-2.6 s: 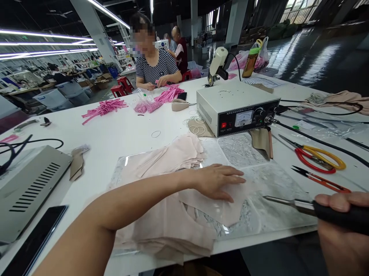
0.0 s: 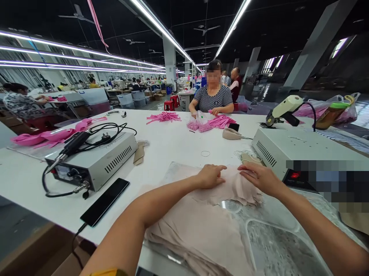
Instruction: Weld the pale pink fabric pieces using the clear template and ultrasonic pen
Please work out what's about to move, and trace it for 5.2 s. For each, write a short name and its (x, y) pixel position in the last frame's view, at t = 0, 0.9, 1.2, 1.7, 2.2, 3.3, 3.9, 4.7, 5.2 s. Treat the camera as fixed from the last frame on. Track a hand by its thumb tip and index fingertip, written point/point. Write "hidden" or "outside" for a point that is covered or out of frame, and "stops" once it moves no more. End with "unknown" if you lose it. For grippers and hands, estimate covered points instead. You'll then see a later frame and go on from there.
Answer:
pale pink fabric piece: (229, 186) (228, 184) (229, 184) (253, 197) (269, 239) (272, 251) (272, 253) (273, 253) (276, 253)
left hand: (224, 181)/(225, 171) (214, 183)/(211, 178) (209, 173)/(209, 176) (255, 188)/(251, 189) (267, 217)/(265, 217) (299, 244)/(293, 245) (295, 241)/(291, 244) (295, 242)/(290, 245) (293, 239)/(290, 244)
right hand: (242, 172)/(239, 171) (241, 171)/(235, 167) (243, 171)/(243, 172) (269, 186)/(262, 185) (313, 246)/(305, 240) (312, 263)/(303, 265) (297, 245)/(304, 264) (298, 259)/(311, 269) (311, 258)/(321, 275)

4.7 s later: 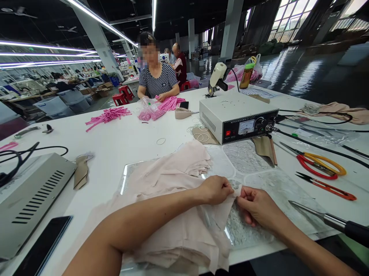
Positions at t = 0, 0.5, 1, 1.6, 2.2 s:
left hand: (232, 191)/(230, 195) (230, 190)/(229, 195) (227, 200)/(232, 194) stops
right hand: (236, 202)/(243, 205) (242, 197)/(249, 206) (257, 194)/(246, 187) (261, 199)/(248, 190) (261, 198)/(253, 189)

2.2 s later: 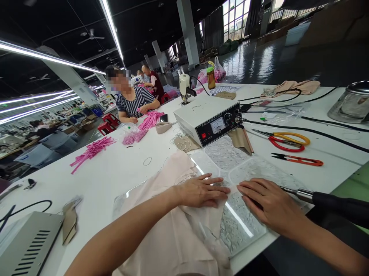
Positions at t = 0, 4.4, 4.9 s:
pale pink fabric piece: (212, 212) (224, 206) (220, 200)
left hand: (217, 208)/(226, 199) (222, 212)/(235, 202) (204, 196)/(204, 190)

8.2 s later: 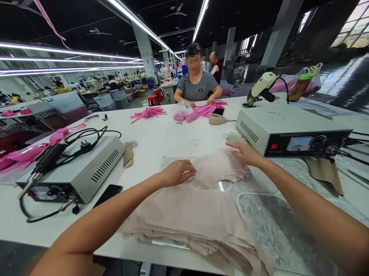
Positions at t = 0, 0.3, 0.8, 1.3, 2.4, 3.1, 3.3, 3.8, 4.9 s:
pale pink fabric piece: (216, 166) (222, 165) (229, 162) (268, 195) (289, 228) (288, 229) (288, 229) (292, 229) (293, 229)
left hand: (195, 173)/(198, 174) (212, 160)/(212, 158) (224, 155)/(222, 154) (251, 173)/(237, 174) (302, 222)/(296, 214) (296, 215)/(296, 217) (300, 219)/(298, 219) (300, 213)/(300, 217) (293, 210)/(294, 213)
right hand: (229, 151)/(224, 147) (225, 148)/(224, 145) (239, 149)/(239, 152) (278, 184)/(271, 189) (321, 228)/(333, 247) (310, 226)/(308, 229) (310, 226)/(311, 230) (302, 217)/(312, 231) (308, 220)/(308, 224)

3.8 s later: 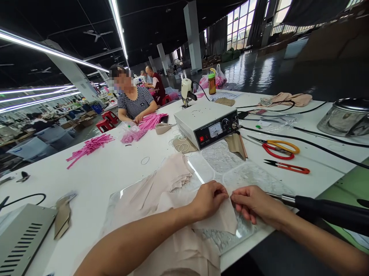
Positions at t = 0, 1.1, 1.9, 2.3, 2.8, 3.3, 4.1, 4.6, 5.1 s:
pale pink fabric piece: (220, 217) (220, 217) (222, 218) (228, 219) (226, 220) (223, 217) (217, 217) stops
left hand: (226, 196)/(227, 199) (221, 196)/(222, 198) (223, 204)/(226, 198) (229, 217)/(235, 205) (228, 221)/(235, 196) (230, 220)/(236, 197) (231, 221)/(237, 198) (232, 222)/(238, 198) (230, 221)/(238, 202)
right hand: (228, 198)/(235, 207) (230, 199)/(233, 202) (237, 199)/(240, 204) (250, 205)/(236, 196) (246, 196)/(238, 186) (246, 195)/(238, 187) (254, 202)/(244, 193) unknown

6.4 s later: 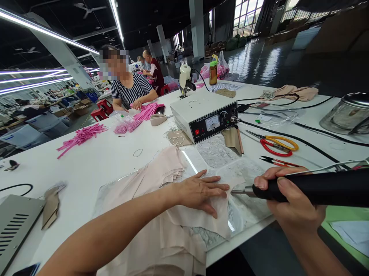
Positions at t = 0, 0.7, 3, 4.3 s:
pale pink fabric piece: (208, 214) (208, 214) (193, 200) (156, 228)
left hand: (220, 217)/(227, 200) (218, 217)/(227, 202) (160, 208)/(160, 201) (152, 171)/(153, 168)

